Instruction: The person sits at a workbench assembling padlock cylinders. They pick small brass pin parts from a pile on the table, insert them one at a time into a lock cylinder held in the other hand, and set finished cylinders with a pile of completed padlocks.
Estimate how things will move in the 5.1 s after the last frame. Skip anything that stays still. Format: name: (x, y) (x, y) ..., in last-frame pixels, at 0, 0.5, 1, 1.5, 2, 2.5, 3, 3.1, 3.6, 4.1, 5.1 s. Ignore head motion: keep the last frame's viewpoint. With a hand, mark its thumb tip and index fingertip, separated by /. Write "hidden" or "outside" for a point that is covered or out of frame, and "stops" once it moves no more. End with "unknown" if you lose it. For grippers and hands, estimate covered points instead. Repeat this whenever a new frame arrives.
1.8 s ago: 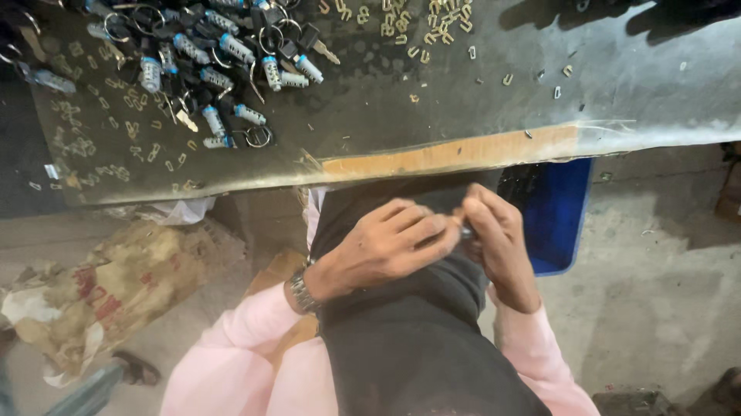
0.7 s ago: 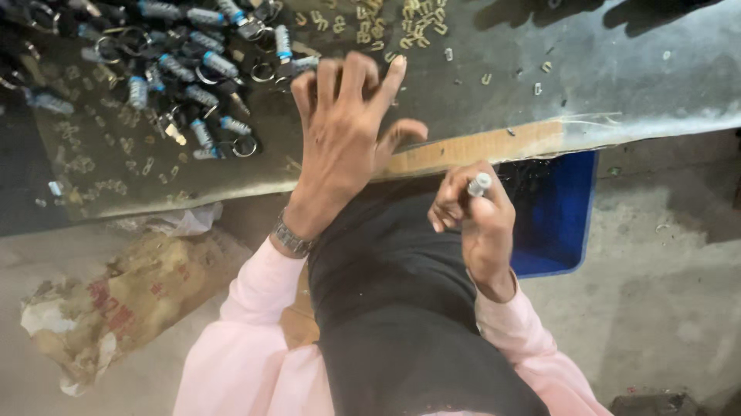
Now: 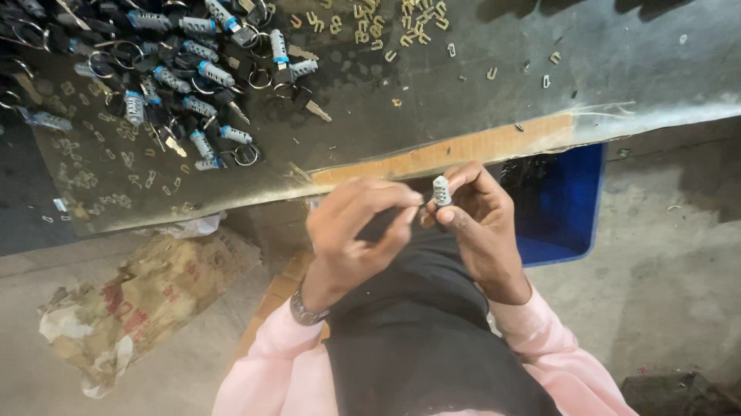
silver lock cylinder with blue band and keys: (441, 192) (436, 201) (418, 225) (400, 197) (423, 218) (438, 217) (518, 225) (561, 213) hidden hidden hidden
silver lock cylinder with blue band and keys: (279, 49) (279, 49) (279, 49) (279, 49) (279, 49) (279, 49) (279, 49) (279, 49) (425, 130) (518, 193) (440, 200)
black tubular lock housing: hidden hidden hidden hidden (490, 197) (464, 216) (543, 224) (589, 213) hidden hidden hidden
left hand: (404, 205)/(403, 198) (421, 210)/(418, 200) (420, 236)/(421, 215) (404, 214)/(410, 182) (406, 220)/(414, 222) (418, 225)/(412, 218) (399, 211)/(396, 192) (323, 145)/(312, 120) (382, 136)/(375, 119) (414, 198)/(394, 130) (419, 203)/(422, 194)
right hand: (440, 211)/(450, 190) (431, 222)/(449, 204) (524, 117)/(550, 99) (548, 27)/outside (522, 201)/(503, 174) (479, 193)/(472, 200) (543, 194)/(533, 199) (566, 199)/(573, 198) (481, 189)/(436, 153) (534, 202)/(482, 195) (442, 216)/(450, 200)

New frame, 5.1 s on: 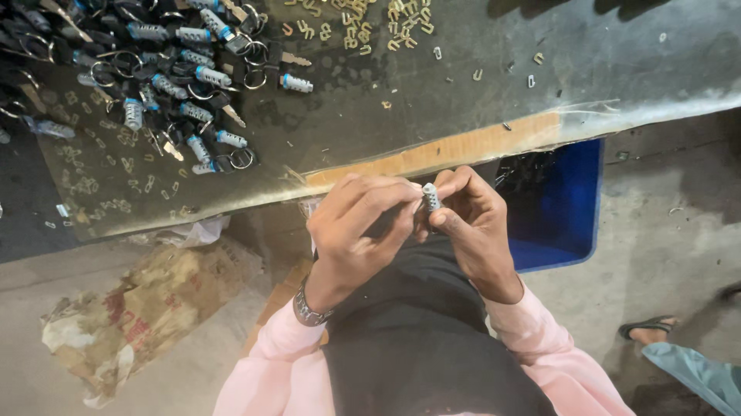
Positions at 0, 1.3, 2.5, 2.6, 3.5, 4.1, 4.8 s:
silver lock cylinder with blue band and keys: (431, 198) (402, 181) (446, 214) (447, 218) hidden hidden hidden
silver lock cylinder with blue band and keys: (296, 83) (296, 83) (296, 83) (296, 83) (438, 167) (460, 177) (435, 195)
left hand: (409, 199)/(410, 189) (392, 200)/(410, 174) (425, 220)/(427, 212) (430, 224)/(435, 213) (399, 152)/(398, 121) (388, 189)/(386, 173) (419, 193)/(416, 188)

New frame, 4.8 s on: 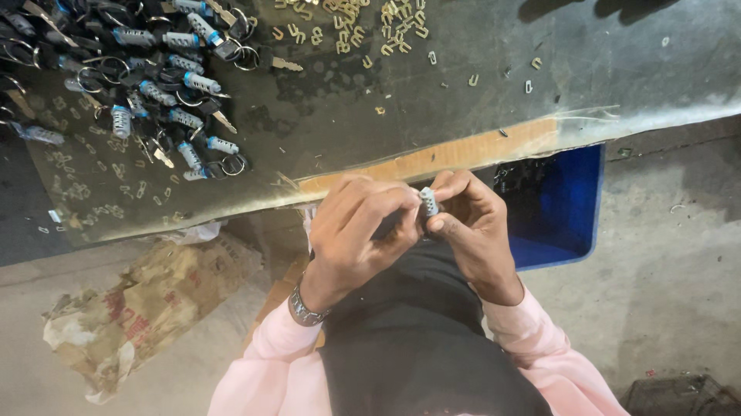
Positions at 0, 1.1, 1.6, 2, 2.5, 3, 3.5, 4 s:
silver lock cylinder with blue band and keys: (428, 202) (400, 200) (422, 204) (432, 212) (442, 226) (504, 231) (474, 223) (449, 219)
black tubular lock housing: hidden hidden (504, 201) (461, 212) (457, 227) (524, 244) (485, 229) (467, 216)
left hand: (411, 202)/(407, 198) (410, 208)/(416, 187) (407, 214)/(420, 215) (416, 215)/(408, 205) (427, 233)/(432, 222) (331, 144)/(323, 132) (292, 109)/(285, 102) (443, 235)/(443, 198)

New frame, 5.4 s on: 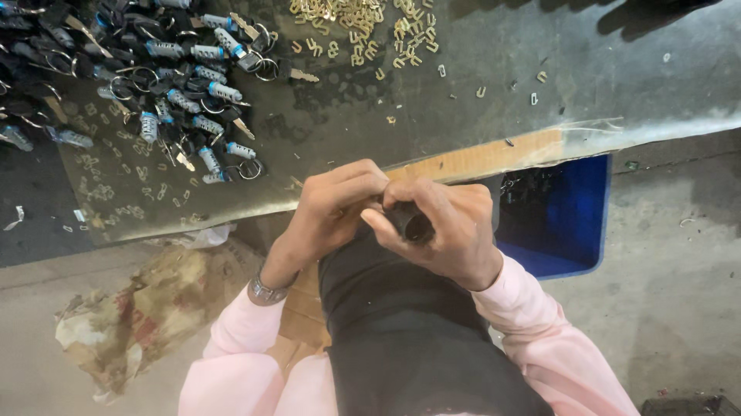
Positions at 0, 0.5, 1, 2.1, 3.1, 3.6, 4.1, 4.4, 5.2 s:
silver lock cylinder with blue band and keys: (391, 213) (549, 211) hidden hidden hidden hidden hidden hidden hidden
silver lock cylinder with blue band and keys: (229, 43) (224, 40) (378, 134) (442, 202) (437, 205) (435, 229) (415, 190) (418, 215) (441, 223)
black tubular lock housing: (411, 223) (565, 217) hidden hidden hidden hidden hidden hidden hidden
black tubular lock housing: hidden hidden hidden hidden hidden hidden hidden (550, 189) (461, 225)
left hand: (378, 203)/(389, 192) (255, 89)/(246, 55) (362, 167)/(372, 147) (390, 201)/(386, 181) (425, 208)/(423, 197) (431, 241)/(430, 217) (397, 210)/(419, 186) (401, 216)/(420, 217) (420, 232)/(426, 219)
right hand: (367, 213)/(392, 198) (560, 227)/(587, 214) (471, 200)/(414, 182) (442, 213)/(442, 195) (443, 213)/(448, 208) (495, 209)/(508, 192) unknown

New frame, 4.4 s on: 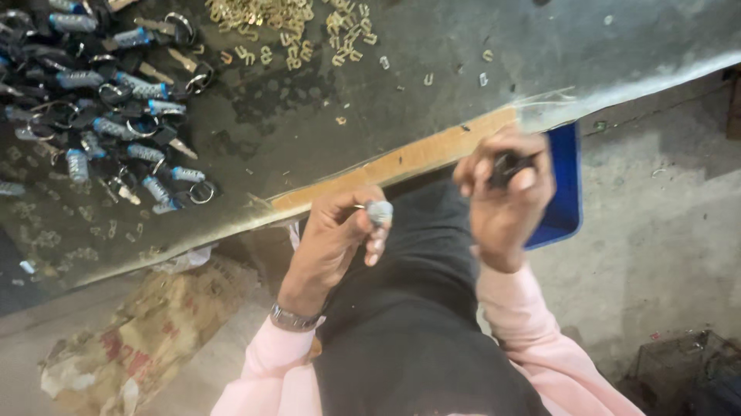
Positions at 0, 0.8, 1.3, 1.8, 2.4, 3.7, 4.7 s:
silver lock cylinder with blue band and keys: (379, 214) (407, 217) (500, 212) hidden hidden hidden hidden
silver lock cylinder with blue band and keys: (149, 90) (149, 90) (149, 90) (394, 140) (449, 195) (411, 193) (397, 192)
black tubular lock housing: (507, 169) (428, 215) (518, 210) hidden hidden hidden hidden
left hand: (362, 217)/(384, 214) (387, 229)/(389, 216) (274, 165)/(260, 140) (356, 195)/(354, 192) (386, 171)/(335, 88) (368, 201)/(361, 179) (373, 197)/(369, 187)
right hand: (532, 175)/(501, 150) (423, 186)/(427, 196) (518, 186)/(511, 192) (452, 197)/(396, 194) (457, 194)/(432, 205) (413, 207)/(404, 192) (406, 207)/(407, 190)

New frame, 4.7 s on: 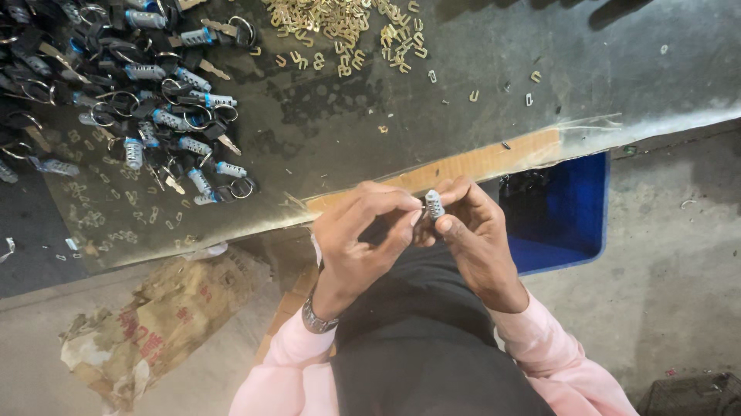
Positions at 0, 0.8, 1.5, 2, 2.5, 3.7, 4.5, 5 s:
silver lock cylinder with blue band and keys: (433, 205) (405, 224) (351, 178) (310, 173) (313, 188) (446, 240) hidden hidden
silver lock cylinder with blue band and keys: (197, 37) hidden hidden hidden hidden hidden (214, 53) (440, 200)
black tubular lock housing: hidden hidden outside (585, 177) (468, 185) (470, 235) hidden hidden
left hand: (411, 208)/(409, 198) (419, 234)/(419, 216) (373, 193)/(378, 181) (339, 209)/(356, 200) (329, 204)/(345, 210) (423, 262)/(433, 242) (208, 67)/(200, 51) (314, 31)/outside
right hand: (441, 220)/(442, 203) (562, 160)/(590, 130) outside (549, 164)/(590, 154) (457, 204)/(463, 171) (455, 213)/(464, 227) (466, 227)/(481, 210) (419, 201)/(401, 202)

